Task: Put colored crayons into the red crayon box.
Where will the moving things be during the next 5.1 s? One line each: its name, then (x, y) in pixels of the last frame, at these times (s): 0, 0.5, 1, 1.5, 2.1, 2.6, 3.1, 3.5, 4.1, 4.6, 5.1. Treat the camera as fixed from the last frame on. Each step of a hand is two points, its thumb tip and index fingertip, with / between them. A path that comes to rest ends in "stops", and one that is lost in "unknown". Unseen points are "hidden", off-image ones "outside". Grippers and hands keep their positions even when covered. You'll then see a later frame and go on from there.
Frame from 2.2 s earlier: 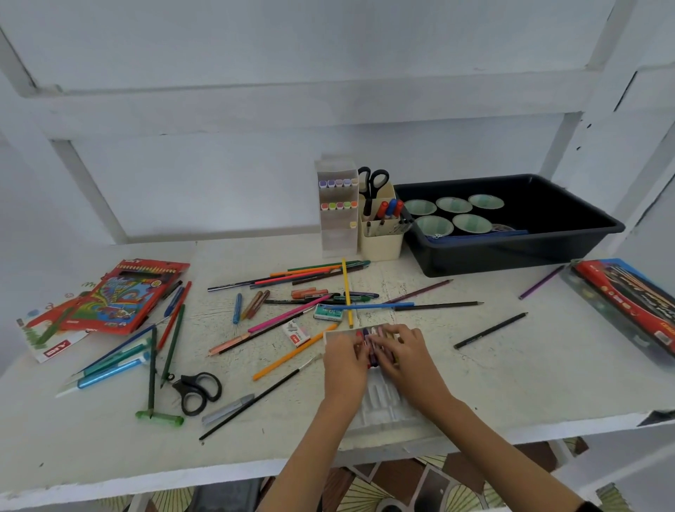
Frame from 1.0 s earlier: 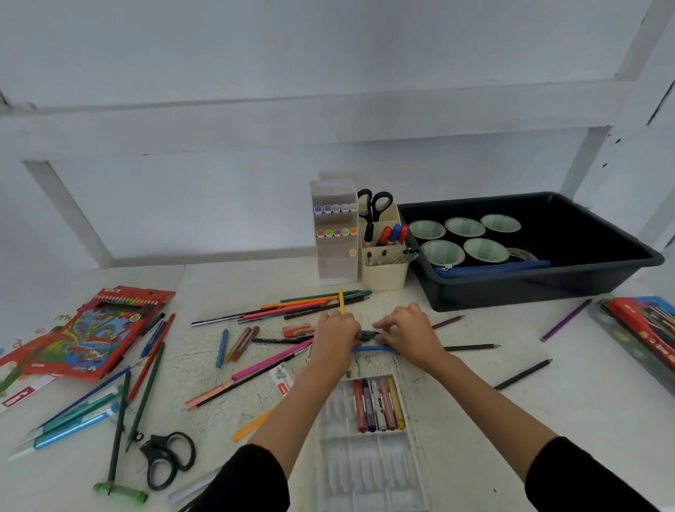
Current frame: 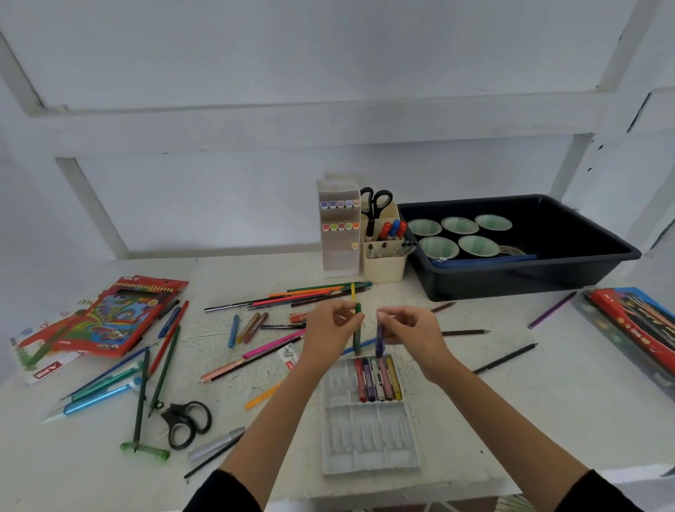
green crayon: (358, 328) (340, 387) (344, 385) stops
navy crayon: (380, 338) (352, 383) stops
black crayon: (328, 320) (328, 320) (328, 320) (328, 320) (328, 320) (327, 318) (326, 316) (327, 309) (326, 381) (327, 390) (326, 389)
red-orange crayon: (298, 316) (298, 316) (298, 316) (298, 316) (298, 316) (307, 310) (337, 299) (356, 307) (336, 381) (335, 393) (336, 390)
left hand: (361, 311)/(357, 303) (346, 362)/(339, 350) (341, 377)/(347, 361) (349, 388)/(350, 374) (293, 318)/(300, 315) (299, 306)/(307, 302) (315, 308)/(319, 303) (321, 310)/(324, 305) (330, 381)/(325, 377) (325, 385)/(320, 378) (329, 387)/(320, 387)
right hand: (379, 316)/(376, 312) (346, 357)/(345, 349) (352, 386)/(342, 350) (346, 394)/(342, 368) (347, 318)/(342, 317) (316, 314)/(320, 318) (349, 300)/(345, 296) (358, 320)/(362, 317) (334, 391)/(334, 376) (339, 396)/(329, 384) (340, 389)/(338, 395)

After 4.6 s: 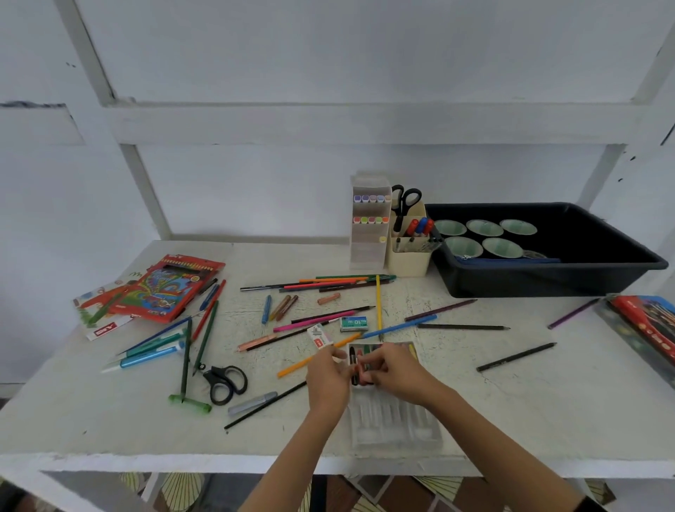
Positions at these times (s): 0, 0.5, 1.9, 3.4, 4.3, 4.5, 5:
tan crayon: (280, 307) (280, 307) (300, 283) (417, 417) (416, 413) (423, 421) (423, 421)
brown crayon: (287, 308) (287, 308) (327, 294) (432, 416) (426, 416) (432, 424) (432, 424)
left hand: (350, 363)/(346, 356) (353, 365)/(346, 364) (294, 286)/(292, 284) (417, 391)/(419, 379) (410, 394)/(416, 386) (396, 370)/(396, 369) (273, 317)/(275, 319)
right hand: (364, 374)/(354, 363) (363, 368)/(361, 374) (327, 302)/(327, 295) (426, 408)/(427, 388) (424, 402)/(416, 400) (414, 364)/(409, 365) (349, 312)/(341, 312)

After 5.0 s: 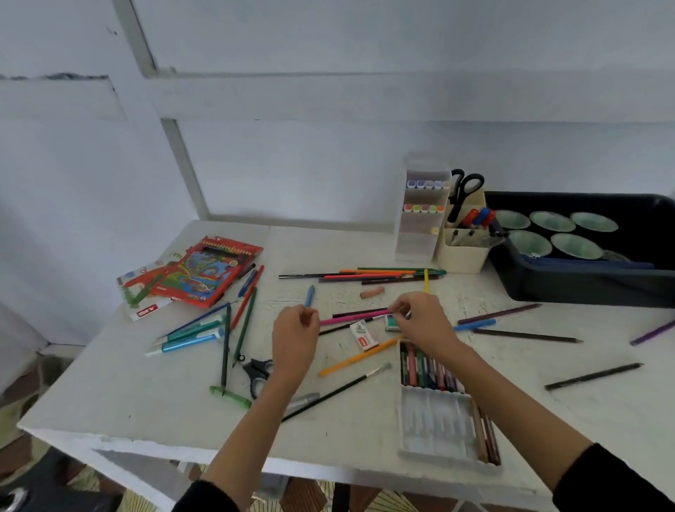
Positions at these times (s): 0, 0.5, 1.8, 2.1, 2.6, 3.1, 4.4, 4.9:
light blue crayon: (309, 298) (310, 293) (458, 430) stops
light orange crayon: (372, 292) (367, 294) (470, 427) (472, 436) stops
peach crayon: (296, 339) (296, 339) (296, 339) (296, 339) (296, 339) (296, 339) (309, 333) (355, 309)
dark teal crayon: (432, 272) (432, 272) (432, 272) (432, 272) (432, 272) (432, 272) (442, 269) (440, 291)
left hand: (315, 313)/(318, 315) (314, 293)/(310, 300) (467, 415)/(456, 409) (465, 421)/(465, 422) (460, 419)/(461, 408) (464, 414)/(463, 403) (310, 331)/(308, 324) (357, 312)/(354, 317)
right hand: (398, 312)/(388, 312) (368, 292)/(366, 288) (466, 420)/(463, 403) (459, 426)/(459, 401) (466, 430)/(458, 408) (471, 409)/(468, 415) (440, 272)/(440, 266) (427, 293)/(430, 291)

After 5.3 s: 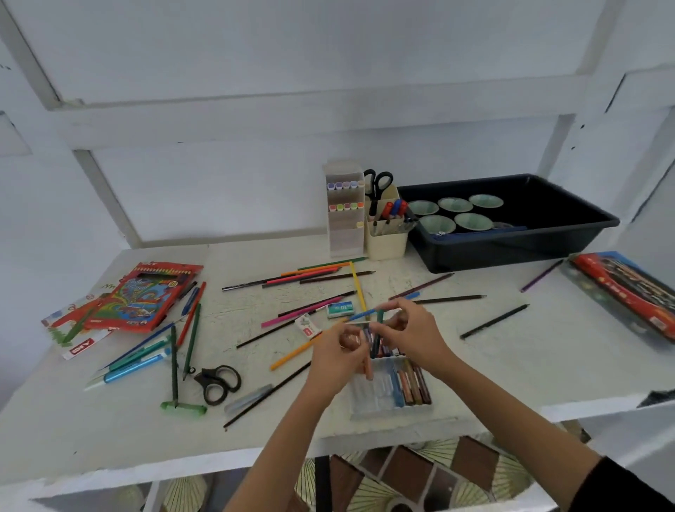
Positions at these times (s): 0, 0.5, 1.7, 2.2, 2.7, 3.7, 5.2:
peach crayon: (366, 359) (381, 389) stops
dark teal crayon: (378, 330) (390, 379) (387, 390) stops
light green crayon: (184, 408) (184, 408) (184, 408) (184, 408) (240, 373) (369, 384) (370, 390)
left hand: (366, 341)/(365, 334) (382, 368)/(373, 351) (325, 356)/(336, 346) (172, 420)/(195, 389) (234, 376)/(240, 368) (347, 373)/(343, 369) (184, 301)/(190, 308)
right hand: (371, 323)/(377, 309) (383, 365)/(381, 347) (354, 352)/(340, 340) (246, 361)/(230, 370) (234, 360)/(220, 369) (358, 384)/(360, 357) (334, 324)/(331, 329)

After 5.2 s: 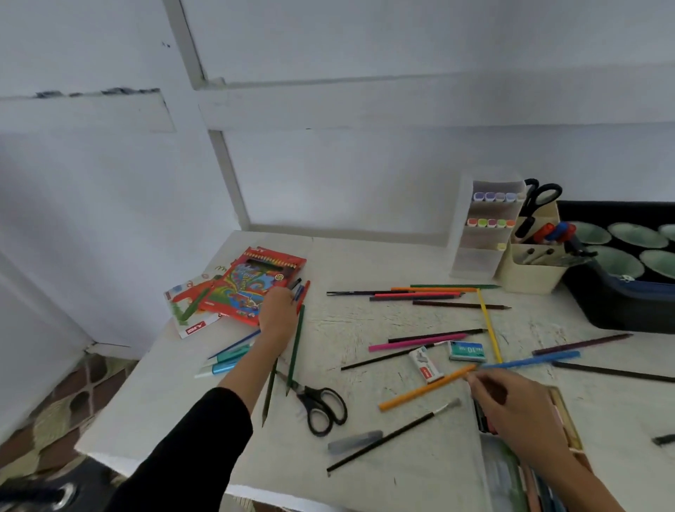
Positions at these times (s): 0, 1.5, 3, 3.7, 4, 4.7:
dark blue crayon: (296, 291) (514, 469) (502, 479) stops
gray crayon: (354, 441) (354, 441) (360, 434) (488, 466) (488, 478) (488, 478)
left hand: (289, 300)/(294, 307) (511, 455)/(514, 436) (364, 425)/(361, 419) (502, 450)/(484, 436) (507, 462)/(476, 449) (386, 403)/(392, 407)
right hand: (469, 378)/(464, 384) (560, 443)/(557, 454) (495, 429)/(485, 429) (567, 453)/(553, 446) (557, 464)/(546, 454) (433, 411)/(422, 419)

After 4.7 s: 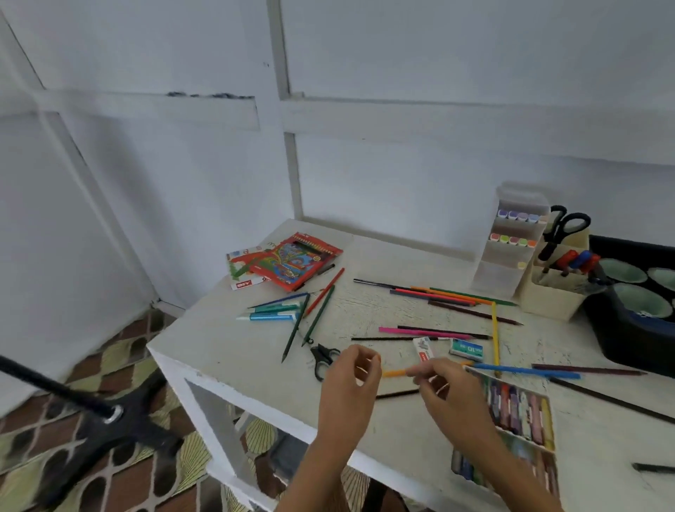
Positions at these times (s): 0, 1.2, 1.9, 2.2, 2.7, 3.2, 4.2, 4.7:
red colored pencil box: (296, 261) (306, 250) (365, 261) stops
white and red oil pastels box: (251, 266) (251, 266) (251, 266) (267, 260) (286, 232) (413, 310) (467, 408) (433, 394)
left hand: (377, 355)/(382, 359) (283, 249)/(281, 244) (274, 246)/(270, 238) (239, 260)/(244, 274) (255, 229)/(265, 232) (368, 296)/(370, 296) (524, 478)/(528, 356) (483, 458)/(483, 340)
right hand: (417, 377)/(405, 376) (320, 256)/(330, 250) (337, 251)/(334, 244) (302, 248)/(309, 247) (321, 226)/(326, 222) (455, 309)/(467, 295) (507, 413)/(521, 379) (541, 397)/(528, 381)

